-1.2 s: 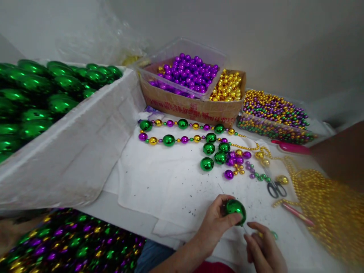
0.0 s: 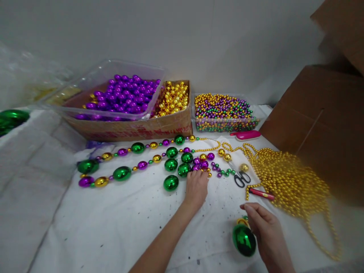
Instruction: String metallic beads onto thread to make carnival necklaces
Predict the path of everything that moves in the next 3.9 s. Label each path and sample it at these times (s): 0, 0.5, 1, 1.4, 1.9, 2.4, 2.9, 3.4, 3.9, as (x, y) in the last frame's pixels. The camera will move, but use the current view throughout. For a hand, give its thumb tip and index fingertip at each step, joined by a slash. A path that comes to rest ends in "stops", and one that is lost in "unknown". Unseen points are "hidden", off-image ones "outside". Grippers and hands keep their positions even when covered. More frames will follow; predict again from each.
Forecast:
long beading needle with thread: (246, 190) (221, 211) (220, 209) (217, 215) (218, 214) (205, 216) (231, 189) (212, 201) (208, 228)
small gold metallic bead: hidden (207, 216) (182, 209) (186, 209) (190, 211) (209, 213) (233, 214) (225, 233) (223, 252)
medium purple metallic bead: (197, 186) (197, 186) (197, 186) (197, 186) (197, 186) (197, 186) (197, 186) (188, 187) (182, 188)
left hand: (209, 179)/(213, 177) (211, 221)/(213, 210) (181, 210)/(183, 203) (184, 211)/(184, 206) (187, 213)/(185, 208) (194, 212)/(189, 203) (199, 195)/(196, 182) (182, 184)/(190, 186) (175, 185)/(185, 186)
right hand: (244, 206)/(241, 210) (236, 202)/(237, 205) (263, 214)/(262, 215) (259, 218)/(258, 222) (256, 216)/(255, 220) (232, 227)/(231, 231) (232, 222)/(234, 223) (225, 240)/(219, 227) (224, 255)/(216, 247)

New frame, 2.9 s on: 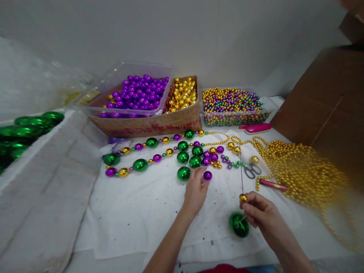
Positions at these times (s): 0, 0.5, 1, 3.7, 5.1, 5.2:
long beading needle with thread: (242, 176) (223, 187) (220, 211) hidden (206, 193) (214, 188)
small gold metallic bead: (243, 199) (236, 215) (235, 232) hidden hidden (234, 212)
medium purple metallic bead: (208, 175) (199, 176) (193, 177) (180, 186) (187, 183) (190, 186)
left hand: (210, 183)/(207, 171) (194, 172)/(202, 175) (188, 173)/(197, 174) (168, 181)/(183, 179) (182, 181)/(194, 179) (184, 183)/(197, 183)
right hand: (243, 205)/(244, 206) (237, 221)/(230, 211) (236, 234)/(228, 228) unknown

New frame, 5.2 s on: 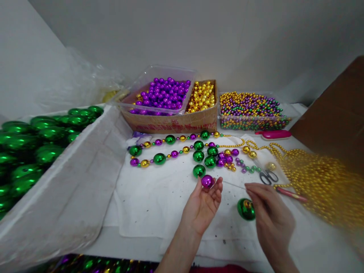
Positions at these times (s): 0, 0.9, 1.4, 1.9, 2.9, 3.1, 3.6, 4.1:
long beading needle with thread: (233, 184) (230, 194) (222, 190) (216, 182) (292, 180) (297, 175) (299, 172) (276, 169)
medium purple metallic bead: (207, 182) (210, 188) (211, 188) (220, 187) (274, 216) (299, 218) (278, 221) (278, 221)
left hand: (202, 178)/(214, 179) (205, 185)/(214, 187) (206, 184)/(214, 185) (211, 185)/(218, 180) (251, 205)/(255, 201) (244, 193)/(247, 191) (248, 171)/(252, 169) (256, 173)/(257, 170)
right hand: (254, 194)/(248, 189) (255, 208)/(243, 198) (238, 209)/(227, 197) (234, 204)/(224, 198) (297, 201)/(287, 200) (299, 198)/(290, 192) stops

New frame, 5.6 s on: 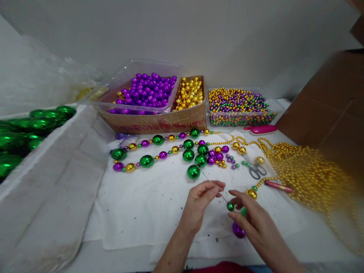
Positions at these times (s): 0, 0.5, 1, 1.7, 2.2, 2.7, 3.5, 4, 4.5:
long beading needle with thread: (215, 187) (232, 177) (246, 172) (253, 171) (234, 178) (226, 199) (232, 202) (227, 196) (222, 191)
small green metallic bead: (230, 206) (255, 226) stops
medium gold metallic bead: (218, 150) (218, 150) (218, 150) (216, 161) (214, 172) (200, 180) (211, 185) (217, 191) (229, 199)
left hand: (220, 189)/(224, 192) (222, 181)/(225, 179) (217, 162)/(219, 158) (225, 149)/(225, 148) (213, 173)/(215, 167) (195, 178)/(202, 175) (208, 185)/(213, 177) (216, 194)/(219, 182) (224, 196)/(230, 191)
right hand: (231, 210)/(228, 197) (253, 198)/(249, 204) (260, 199)/(255, 203) (265, 198)/(261, 193) (251, 202)/(247, 199) (257, 223)/(247, 214) (256, 224)/(248, 215) unknown

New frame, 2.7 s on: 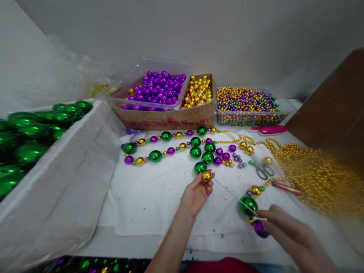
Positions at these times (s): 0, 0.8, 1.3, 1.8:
long beading needle with thread: (233, 196) (239, 199) (234, 193) (229, 187)
medium gold metallic bead: (206, 176) (218, 182) (224, 187) (236, 195)
left hand: (202, 174)/(209, 171) (216, 181)/(221, 173) (225, 189)/(227, 178) (232, 191)/(237, 188)

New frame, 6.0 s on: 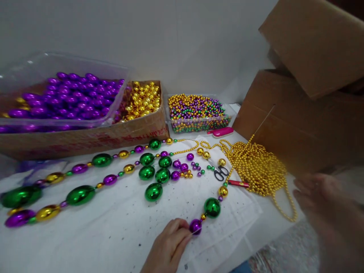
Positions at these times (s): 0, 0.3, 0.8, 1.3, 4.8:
long beading needle with thread: hidden hidden (276, 147) (296, 146) (223, 175)
medium gold metallic bead: hidden (175, 239) (182, 245) (189, 250) (189, 250)
left hand: (191, 236)/(195, 244) (194, 232)/(200, 223) (208, 211)/(208, 221) (146, 223)/(141, 233) (185, 173)/(188, 174)
right hand: (326, 181)/(324, 185) (287, 184)/(283, 186) (252, 187)/(247, 189) (264, 195)/(262, 195) (244, 192)/(241, 194)

